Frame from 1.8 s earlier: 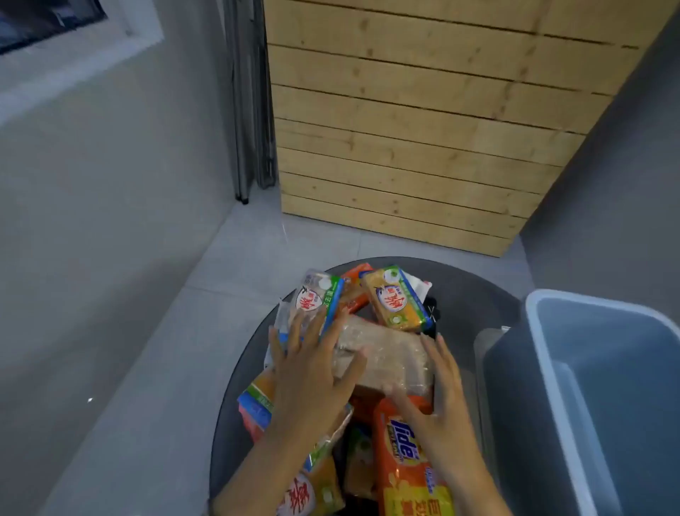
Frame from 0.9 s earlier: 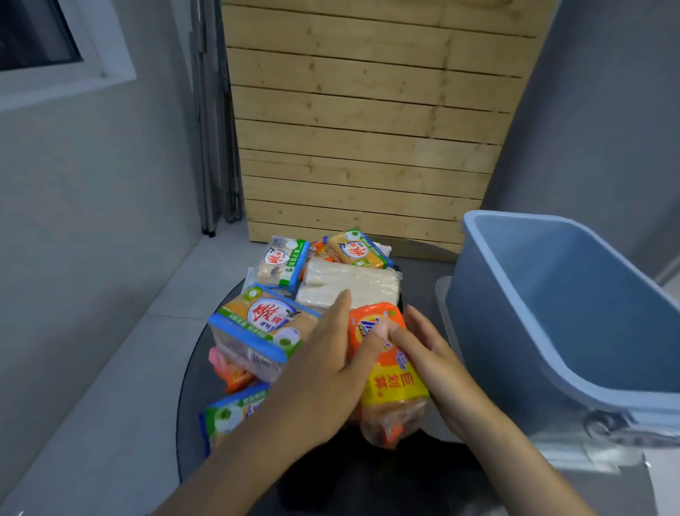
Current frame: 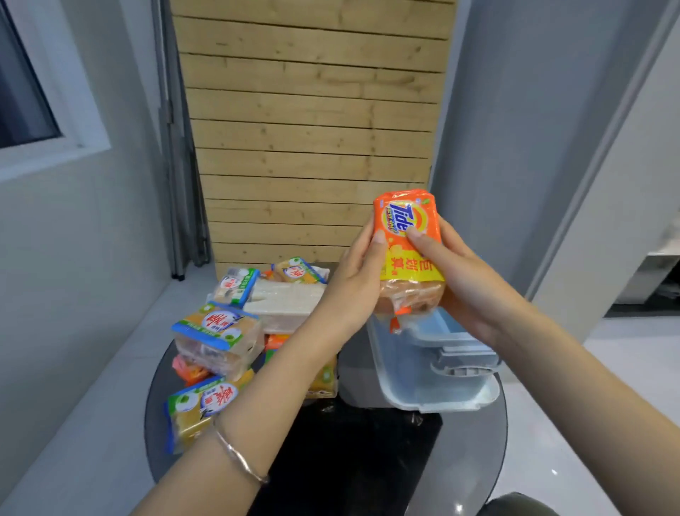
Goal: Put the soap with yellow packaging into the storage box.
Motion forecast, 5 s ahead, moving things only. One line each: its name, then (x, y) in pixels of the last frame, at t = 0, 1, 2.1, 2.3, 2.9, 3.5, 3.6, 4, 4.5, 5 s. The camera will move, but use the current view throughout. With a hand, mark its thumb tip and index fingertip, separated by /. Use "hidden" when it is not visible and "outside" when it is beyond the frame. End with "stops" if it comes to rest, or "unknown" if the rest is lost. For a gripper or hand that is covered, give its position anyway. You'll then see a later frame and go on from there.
orange and yellow Tide soap pack: (408, 253) (396, 306) (402, 301) stops
thick tan soap pack with blue-green label: (218, 337) (218, 337) (218, 337) (218, 337) (220, 339) (347, 236) (403, 227) (446, 265) (434, 292) (434, 301)
left hand: (384, 233)/(395, 209) (382, 270)/(386, 269) (202, 254)/(205, 244) (171, 293)/(168, 298) (206, 321)/(188, 313) (333, 212)/(338, 206) (380, 202)/(402, 208) (430, 246)/(439, 254) (421, 269)/(422, 282) (419, 250)/(418, 244)
right hand: (407, 229)/(404, 208) (389, 281)/(386, 289) (298, 255)/(292, 255) (235, 304)/(249, 302) (224, 319)/(213, 328) (391, 192)/(370, 199) (454, 187)/(430, 192) (475, 230)/(442, 244) (445, 256)/(434, 276) (446, 249)/(434, 263)

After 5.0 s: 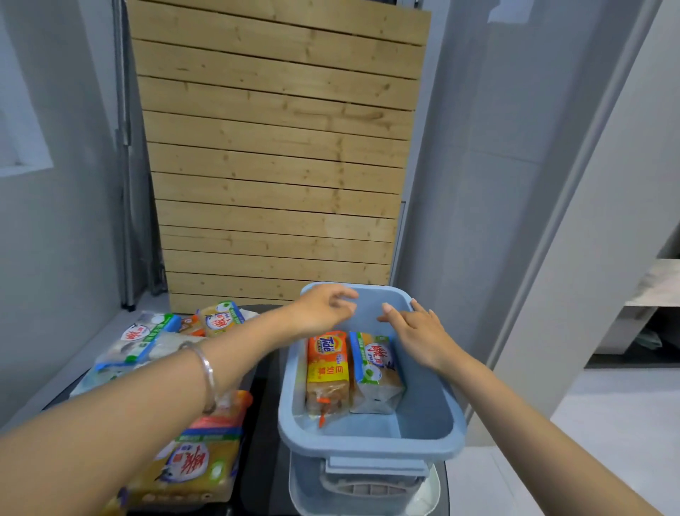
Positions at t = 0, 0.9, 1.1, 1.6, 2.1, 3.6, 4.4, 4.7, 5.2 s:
yellow soap bar with blue-green trim: hidden outside outside outside outside (167, 355) (297, 344) (379, 404) (386, 414)
yellow soap bar with blue-green trim: (186, 468) (184, 465) (188, 481) outside (174, 392) (333, 423) (328, 432) stops
left hand: (352, 307)/(356, 297) (107, 479)/(121, 437) outside/(105, 468) outside/(91, 480) (130, 354)/(143, 369) (252, 313)/(261, 327) (339, 296)/(324, 304) (393, 371)/(378, 381) (381, 395)/(383, 397)
right hand: (385, 306)/(376, 319) (161, 455)/(182, 436) (153, 499)/(192, 451) outside/(190, 470) (172, 341)/(206, 320) (319, 390)/(322, 418) (401, 277)/(385, 292) (416, 291)/(394, 302) (412, 294)/(382, 314)

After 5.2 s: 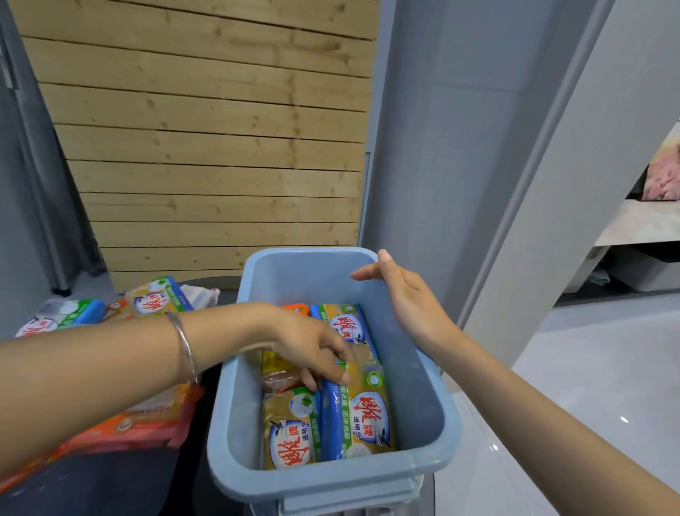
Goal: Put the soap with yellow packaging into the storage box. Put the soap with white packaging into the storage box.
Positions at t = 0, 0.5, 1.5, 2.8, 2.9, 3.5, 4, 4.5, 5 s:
yellow soap bar with blue-green trim: (357, 413) (356, 411) (361, 407) (358, 392) (362, 407) (353, 411) stops
pale soap bar in clear blue-green wrapper: (58, 319) (58, 319) (58, 319) (58, 319) (58, 319) (58, 319) (58, 319) (56, 334) (55, 310)
yellow soap bar with blue-green trim: (156, 299) (156, 299) (156, 299) (156, 299) (156, 299) (156, 299) (156, 299) (156, 299) (154, 278)
left hand: (353, 372)/(356, 371) (343, 388)/(352, 373) (373, 391)/(348, 376) (354, 367)/(367, 346) (355, 387)/(367, 365) (336, 397)/(346, 384) (70, 286)/(92, 253) (49, 324)/(20, 328) (68, 301)/(32, 288)
right hand: (382, 251)/(349, 278) (379, 253)/(351, 280) (369, 258)/(351, 286) (358, 279)/(350, 286) (357, 280)/(349, 287) (355, 279)/(348, 289) (206, 253)/(208, 255) (107, 281)/(172, 285) (125, 279)/(159, 273)

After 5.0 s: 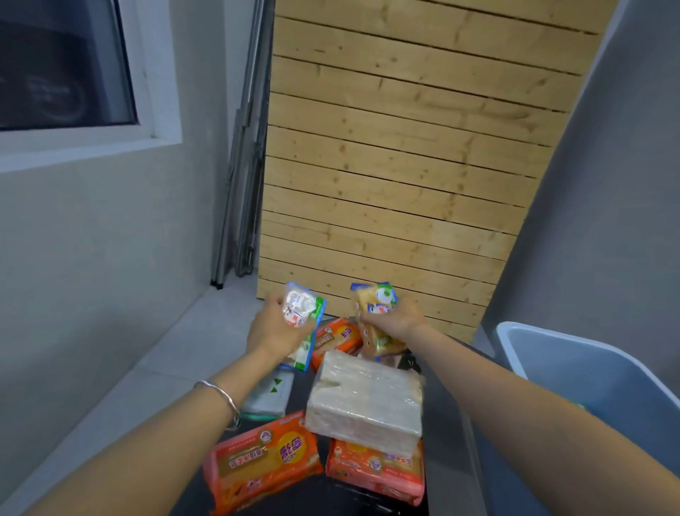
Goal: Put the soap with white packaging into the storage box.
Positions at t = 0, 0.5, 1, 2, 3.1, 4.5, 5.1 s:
pale soap bar in clear blue-green wrapper: (299, 325) (386, 279) (535, 345) outside outside stops
yellow soap bar with blue-green trim: (377, 317) (548, 289) (592, 509) outside stops
large white soap pack: (365, 402) (365, 402) (365, 402) (365, 402) (365, 402) (364, 403) (609, 334)
left hand: (315, 322)/(287, 302) (387, 251)/(374, 259) (504, 293)/(508, 303) outside/(655, 465) (600, 497)/(592, 484) (356, 432)/(355, 348) (576, 363)/(540, 266)
right hand: (356, 312)/(377, 312) (547, 266)/(532, 271) (577, 459)/(557, 458) (666, 382)/(655, 362) (644, 384)/(640, 363) (390, 432)/(376, 352) (643, 376)/(593, 265)

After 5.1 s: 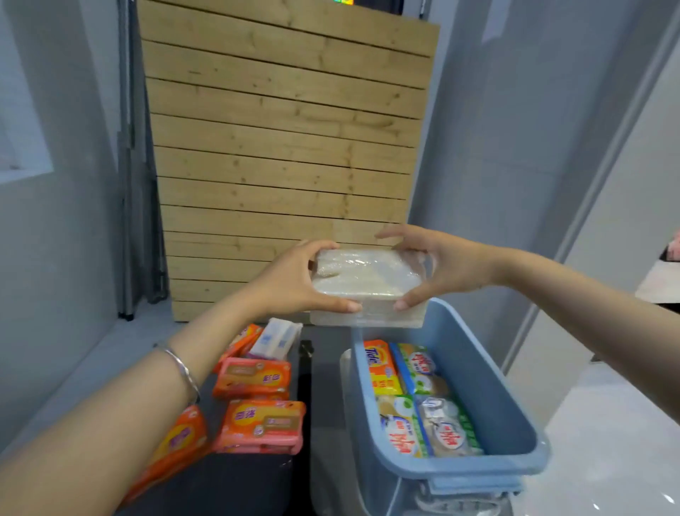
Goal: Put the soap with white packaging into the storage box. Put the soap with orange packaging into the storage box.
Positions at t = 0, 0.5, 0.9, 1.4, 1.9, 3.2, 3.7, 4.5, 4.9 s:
large white soap pack: (369, 285) (409, 331) (405, 346) (403, 339) stops
orange soap pack: (170, 449) (170, 449) (170, 449) (170, 449) (152, 460) (271, 385) (284, 394) (415, 349) (453, 362)
orange soap pack: (260, 426) (260, 426) (260, 426) (260, 426) (263, 423) (413, 361) (395, 397) (402, 416) (402, 416)
left hand: (363, 310)/(350, 247) (398, 354)/(384, 296) (391, 361)/(381, 308) (323, 350)/(303, 309) (177, 453)/(161, 428) (293, 353)/(282, 350) (303, 364)/(287, 358) (419, 324)/(404, 320) (447, 332)/(428, 332)
right hand: (399, 309)/(378, 240) (429, 349)/(410, 301) (423, 361)/(412, 315) (388, 330)/(382, 309) (248, 436)/(259, 392) (382, 343)/(429, 323) (407, 438)/(384, 372) (446, 360)/(431, 293) (443, 406)/(422, 309)

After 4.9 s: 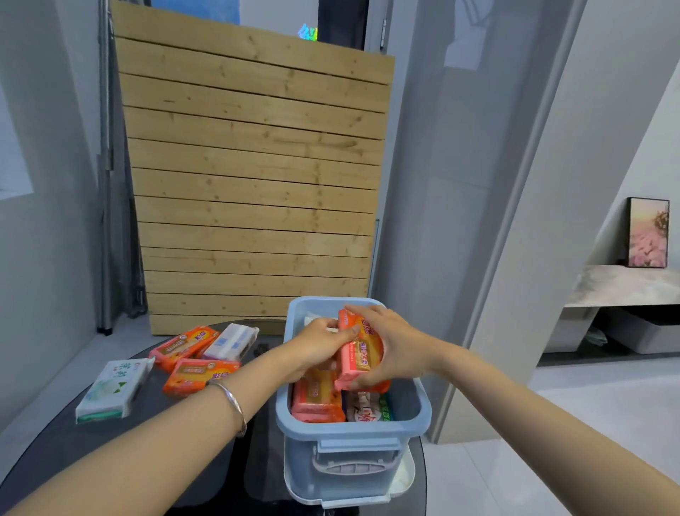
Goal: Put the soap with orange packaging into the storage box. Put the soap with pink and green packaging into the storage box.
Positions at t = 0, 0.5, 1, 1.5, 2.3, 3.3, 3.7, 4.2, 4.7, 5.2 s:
orange soap pack: (362, 349) (373, 390) (371, 389) (374, 401) stops
orange soap pack: (201, 377) (201, 377) (201, 377) (201, 377) (202, 378) (267, 279) (368, 339) (367, 374) stops
orange soap pack: (184, 347) (184, 347) (184, 347) (184, 347) (184, 347) (205, 299) (303, 327) (322, 364) (328, 376) (325, 377)
left hand: (361, 324)/(352, 326) (331, 368)/(334, 368) (329, 369)/(306, 395) (290, 336)/(299, 323) (155, 351)/(151, 342) (222, 304)/(196, 294) (304, 309)/(307, 298) (331, 350)/(322, 336) (339, 394)/(336, 351) (243, 317)/(245, 311)
right hand: (347, 386)/(342, 305) (354, 399)/(341, 353) (355, 360)/(357, 381) (325, 320)/(319, 328) (187, 395)/(207, 358) (259, 279)/(270, 274) (346, 330)/(360, 306) (354, 339)/(359, 324) (358, 399)/(351, 344) (289, 334)/(295, 312)

